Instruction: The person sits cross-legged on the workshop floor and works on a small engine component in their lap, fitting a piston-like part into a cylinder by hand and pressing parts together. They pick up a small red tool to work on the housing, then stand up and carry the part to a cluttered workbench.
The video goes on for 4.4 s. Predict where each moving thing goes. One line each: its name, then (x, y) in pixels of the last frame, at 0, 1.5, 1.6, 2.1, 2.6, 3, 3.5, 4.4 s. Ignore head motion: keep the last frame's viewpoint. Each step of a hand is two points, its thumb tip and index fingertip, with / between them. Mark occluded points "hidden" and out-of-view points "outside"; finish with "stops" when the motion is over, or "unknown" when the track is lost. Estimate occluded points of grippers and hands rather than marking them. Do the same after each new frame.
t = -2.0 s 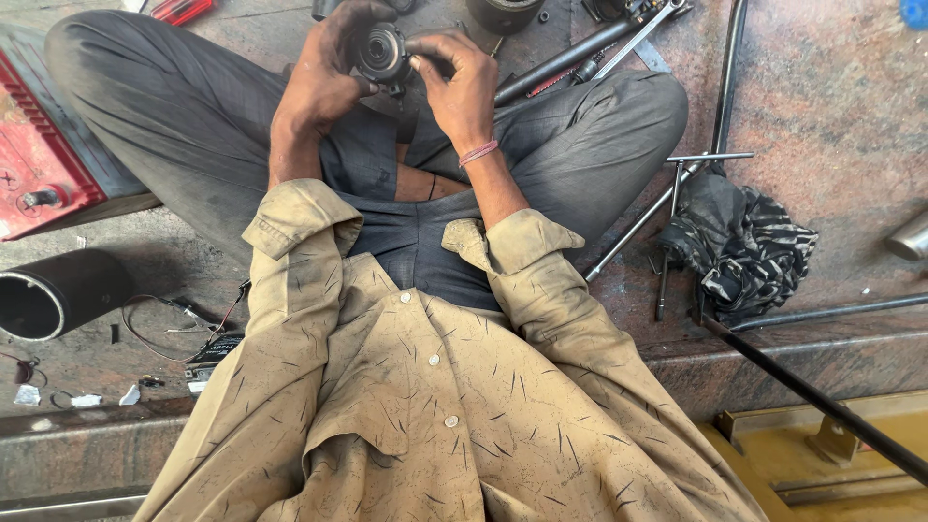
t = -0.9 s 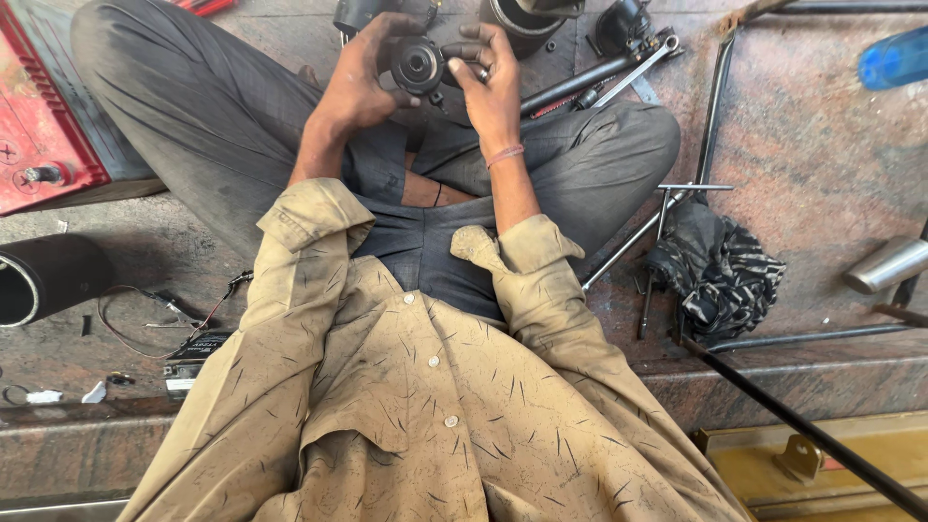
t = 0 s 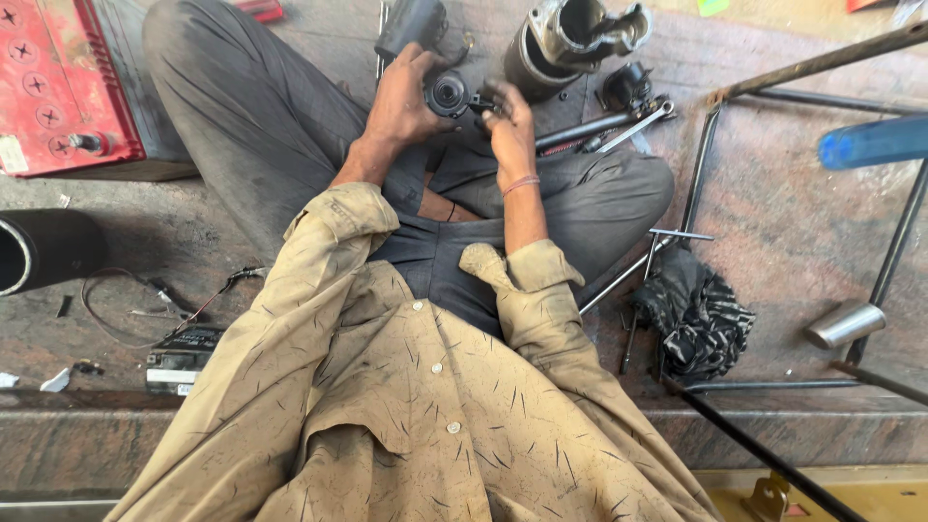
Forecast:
silver cast metal housing: (587, 29) (587, 29) (587, 29) (587, 29) (588, 10) outside (576, 9) (559, 8)
black and white patterned rag: (693, 312) (693, 312) (693, 312) (693, 312) (679, 324) (681, 327) (752, 292) (615, 64)
left hand: (458, 123)/(448, 62) (459, 134)/(454, 58) (460, 131)/(454, 55) (473, 110)/(455, 10) unknown
right hand: (483, 113)/(482, 73) (489, 106)/(481, 81) (497, 105)/(494, 77) (724, 207)/(742, 202) (732, 378)/(743, 388) (707, 326)/(720, 362) (859, 312)/(851, 311) (570, 45)/(576, 24)

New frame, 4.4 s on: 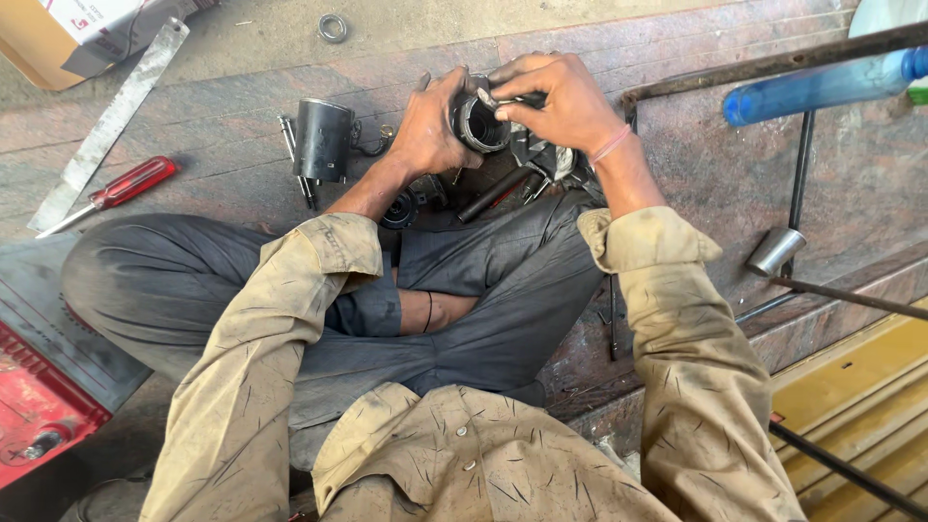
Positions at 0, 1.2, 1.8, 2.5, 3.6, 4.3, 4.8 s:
dark round starter drive gear assembly: (399, 209) (399, 209) (399, 209) (399, 209) (393, 200) (251, 131) (226, 165)
silver cast metal housing: (487, 119) (495, 120) (495, 119) (495, 115) (491, 114) (493, 112) (468, 140)
black and white patterned rag: (554, 152) (547, 129) (569, 140) (655, 248) stops
left hand: (479, 162)/(471, 91) (481, 165)/(477, 96) (478, 165)/(474, 94) (472, 163)/(465, 78) (374, 214)/(387, 153) (279, 178)/(240, 109) (238, 192)/(211, 156)
right hand: (496, 117)/(495, 96) (544, 122)/(542, 104) (580, 128)/(588, 113) (566, 167)/(597, 112) (499, 96)/(498, 78) (501, 90)/(499, 73) (479, 119)/(473, 98)

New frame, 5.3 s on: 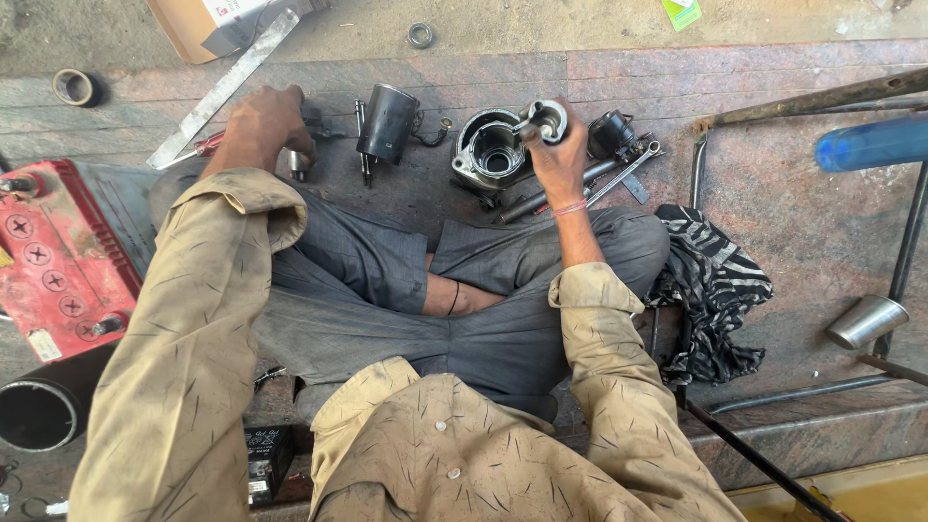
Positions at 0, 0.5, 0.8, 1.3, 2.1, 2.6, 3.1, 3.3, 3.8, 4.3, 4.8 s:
left hand: (314, 165)/(293, 111) (319, 161)/(300, 104) (328, 146)/(318, 74) (473, 206)/(493, 94) (509, 160)/(496, 66) (509, 157)/(496, 79) (510, 156)/(495, 77) (510, 155)/(496, 78) (502, 116)/(490, 80) (496, 99)/(493, 79) (493, 96)/(479, 69)
right hand: (520, 126)/(528, 114) (487, 79)/(530, 83) (477, 78)/(520, 75) (491, 34)/(464, 77) (531, 190)/(534, 172) (514, 201)/(531, 183) (541, 171)/(544, 157) (574, 188)/(588, 183) (531, 215)/(571, 198) (547, 201)/(593, 182) (565, 187)/(610, 173)

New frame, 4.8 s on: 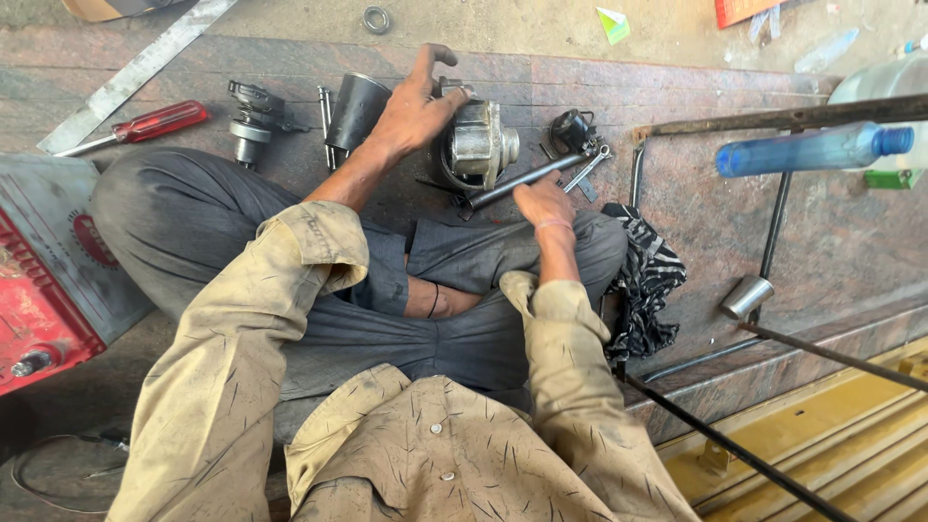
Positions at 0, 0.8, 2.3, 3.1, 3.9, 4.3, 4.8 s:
silver cast metal housing: (476, 141) (477, 144) (472, 168) (472, 178) (472, 167) stops
small red scraper blade: hidden (553, 198) (504, 141) (495, 167) (508, 152) (500, 148) (500, 154)
left hand: (467, 94)/(451, 65) (461, 96)/(461, 93) (486, 174)/(477, 125) (444, 222)/(474, 122) (440, 212)/(493, 129) stops
right hand: (523, 185)/(560, 172) (544, 227)/(553, 178) (511, 145)/(509, 146) (496, 167)/(512, 161) (515, 159)/(522, 151) (504, 157)/(510, 147) (511, 163)/(508, 150)

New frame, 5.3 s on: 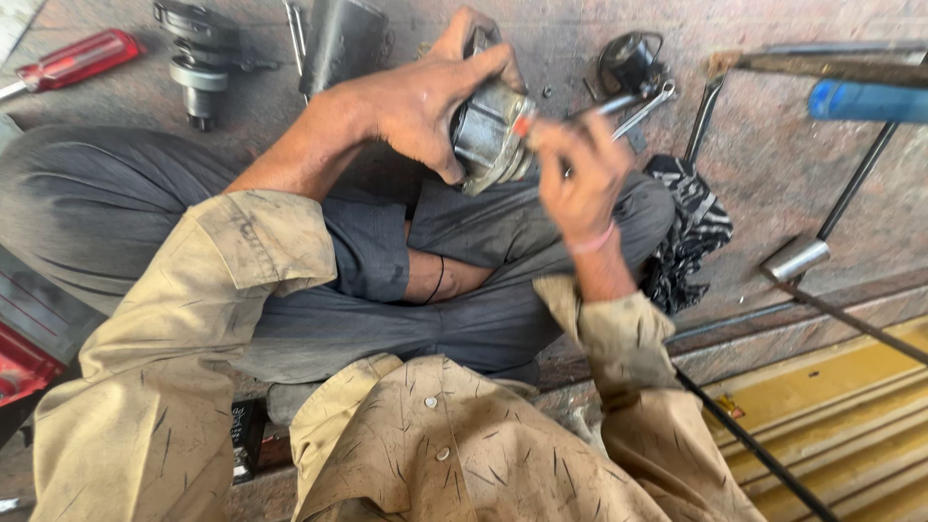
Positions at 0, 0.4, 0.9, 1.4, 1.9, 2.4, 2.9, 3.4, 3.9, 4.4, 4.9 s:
small red scraper blade: (523, 128) (530, 115) (505, 161) (529, 126) (526, 146) (536, 121) (520, 145) (523, 139) (522, 123) (538, 97) (540, 107)
right hand: (539, 135)/(533, 128) (544, 130)/(538, 121) (527, 158)/(518, 151) (544, 142)/(536, 130) (544, 148)/(536, 133) (552, 134)/(544, 118) (538, 143)/(532, 131) (545, 142)/(536, 130) (537, 134)/(533, 119) (556, 105)/(549, 87) (543, 123)/(539, 112)

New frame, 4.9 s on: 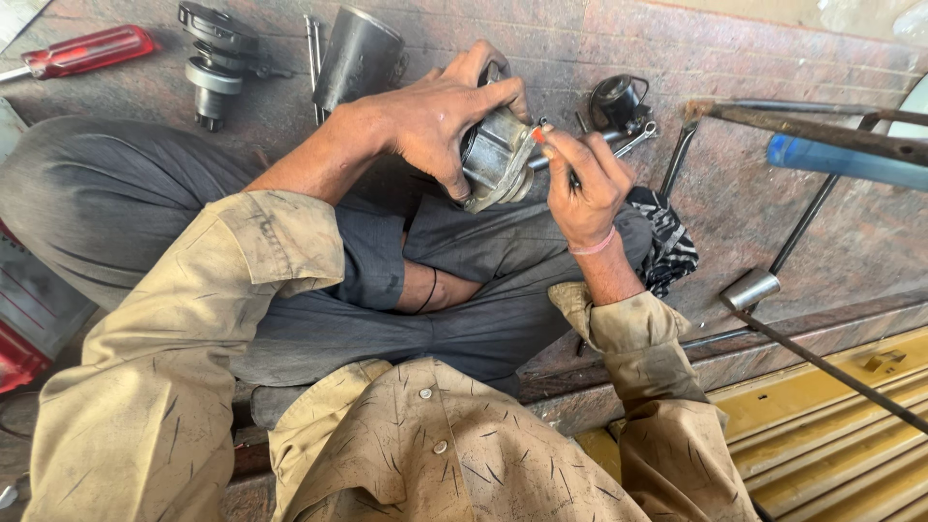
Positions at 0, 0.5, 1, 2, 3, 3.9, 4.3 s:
silver cast metal housing: (497, 149) (498, 148) (498, 150) (495, 148) (492, 144) (481, 145) (518, 284)
small red scraper blade: (539, 136) (518, 160) (526, 146) (518, 160) (530, 217) (627, 54) outside
left hand: (451, 199)/(523, 111) (451, 196)/(522, 108) (453, 195)/(519, 106) (452, 194)/(520, 107) (450, 180)/(511, 97) (459, 173)/(529, 94) (390, 325)/(478, 254)
right hand: (541, 151)/(538, 141) (536, 162)/(530, 150) (537, 160)/(529, 153) (534, 168)/(523, 161) (553, 240)/(544, 214) (649, 140)/(640, 111) outside

